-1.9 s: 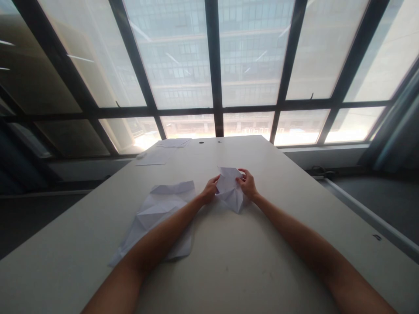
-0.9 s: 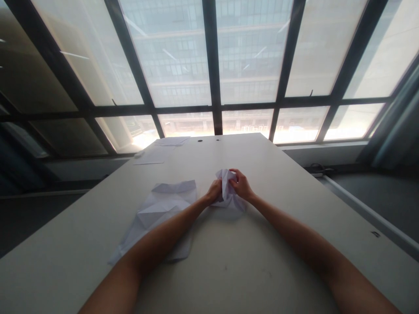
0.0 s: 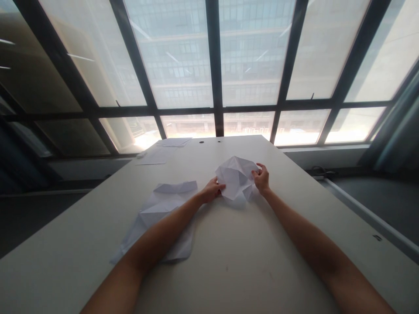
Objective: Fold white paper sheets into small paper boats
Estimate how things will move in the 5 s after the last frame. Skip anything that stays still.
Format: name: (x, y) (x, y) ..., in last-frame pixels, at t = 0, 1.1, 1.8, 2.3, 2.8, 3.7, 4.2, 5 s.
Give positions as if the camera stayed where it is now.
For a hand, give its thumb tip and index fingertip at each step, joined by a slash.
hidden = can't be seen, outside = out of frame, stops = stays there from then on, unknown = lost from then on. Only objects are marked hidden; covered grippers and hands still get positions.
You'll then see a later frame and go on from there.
creased white paper sheet: (236, 179) (226, 165) (230, 180) (236, 175) (233, 184) (243, 199) (238, 205) (231, 198)
right hand: (251, 170)/(256, 164) (249, 172)/(246, 163) (236, 180)/(233, 177) (248, 170)/(249, 172) (247, 172)/(249, 178) (251, 181)/(255, 183) (241, 184)/(246, 184) (230, 195)/(232, 186)

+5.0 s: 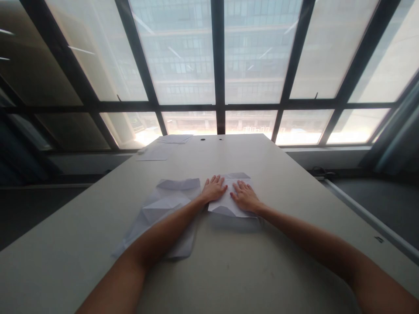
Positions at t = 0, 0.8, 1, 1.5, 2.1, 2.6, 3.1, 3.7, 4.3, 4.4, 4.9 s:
left hand: (227, 186)/(224, 179) (220, 182)/(221, 177) (220, 179)/(219, 179) (222, 183)/(226, 174) (230, 193)/(233, 184) (231, 193)/(234, 185) (236, 197)/(239, 188) stops
right hand: (231, 194)/(234, 185) (234, 199)/(233, 188) (234, 200)/(232, 189) (234, 199)/(233, 189) (227, 217)/(229, 198) (237, 197)/(236, 187) (240, 193)/(241, 184) (242, 196)/(242, 187) unknown

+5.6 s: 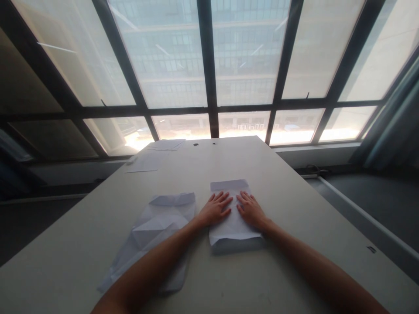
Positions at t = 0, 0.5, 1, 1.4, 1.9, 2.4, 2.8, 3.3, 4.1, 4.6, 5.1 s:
creased white paper sheet: (233, 211) (232, 211) (234, 210) (234, 209) (233, 209) (235, 209) (233, 210) (237, 204) (237, 201) (241, 198) (240, 199)
right hand: (238, 205)/(237, 195) (237, 205)/(236, 195) (236, 204)/(234, 195) (236, 204)/(234, 195) (233, 207)/(230, 194) (244, 196)/(245, 187) (231, 208)/(227, 194) (237, 202)/(237, 193) (234, 206)/(233, 196) (239, 201)/(238, 193) (235, 207)/(233, 196)

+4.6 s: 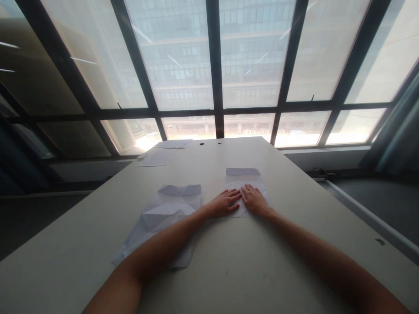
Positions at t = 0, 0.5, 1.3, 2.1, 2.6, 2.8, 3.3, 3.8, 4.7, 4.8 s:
creased white paper sheet: (245, 192) (244, 192) (239, 194) (239, 195) (237, 194) (238, 195) (239, 196) (239, 195) (236, 189) (236, 190)
left hand: (240, 207)/(244, 193) (236, 199)/(235, 188) (236, 200)/(237, 190) (236, 199)/(236, 189) (236, 199)/(237, 191) (235, 198)/(236, 190) (235, 198)/(234, 188) (230, 194)/(232, 192) (221, 178)/(216, 183) (221, 178)/(217, 183)
right hand: (242, 195)/(241, 188) (238, 200)/(237, 190) (240, 197)/(238, 188) (237, 199)/(237, 189) (236, 199)/(237, 190) (237, 198)/(239, 188) (240, 197)/(243, 187) (244, 193)/(244, 196) (247, 185)/(247, 183) (246, 185)/(247, 187)

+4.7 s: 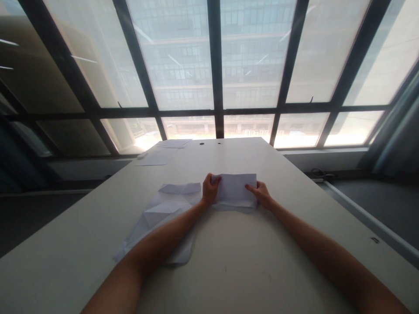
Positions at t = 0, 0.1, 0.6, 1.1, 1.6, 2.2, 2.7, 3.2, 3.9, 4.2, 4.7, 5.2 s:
creased white paper sheet: (235, 188) (235, 189) (237, 184) (236, 185) (238, 193) (238, 196) (238, 197) stops
left hand: (220, 177)/(216, 182) (221, 177)/(216, 182) (220, 177)/(217, 172) (222, 184)/(219, 172) (234, 197)/(235, 188) (237, 201)/(239, 190) (237, 198)/(239, 195) (238, 200)/(239, 189) stops
right hand: (246, 184)/(246, 182) (245, 185)/(246, 186) (249, 180)/(250, 183) (250, 183)/(250, 179) (248, 193)/(249, 180) (237, 198)/(238, 187) (239, 195)/(240, 186) (237, 199)/(236, 188) (243, 194)/(245, 187) (243, 195)/(244, 187) (239, 197)/(237, 189) (243, 194)/(244, 187)

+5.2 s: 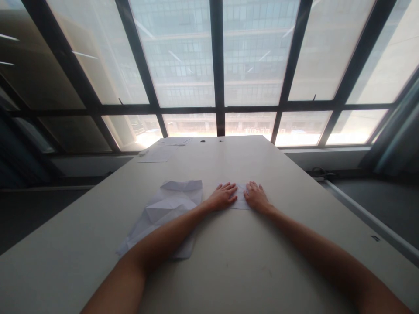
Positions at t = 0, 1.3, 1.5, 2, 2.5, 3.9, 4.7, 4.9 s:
right hand: (244, 192)/(245, 185) (238, 197)/(236, 186) (241, 193)/(242, 184) (239, 196)/(237, 186) (239, 195)/(238, 186) (239, 196)/(235, 188) (239, 196)/(240, 187) (238, 197)/(238, 186)

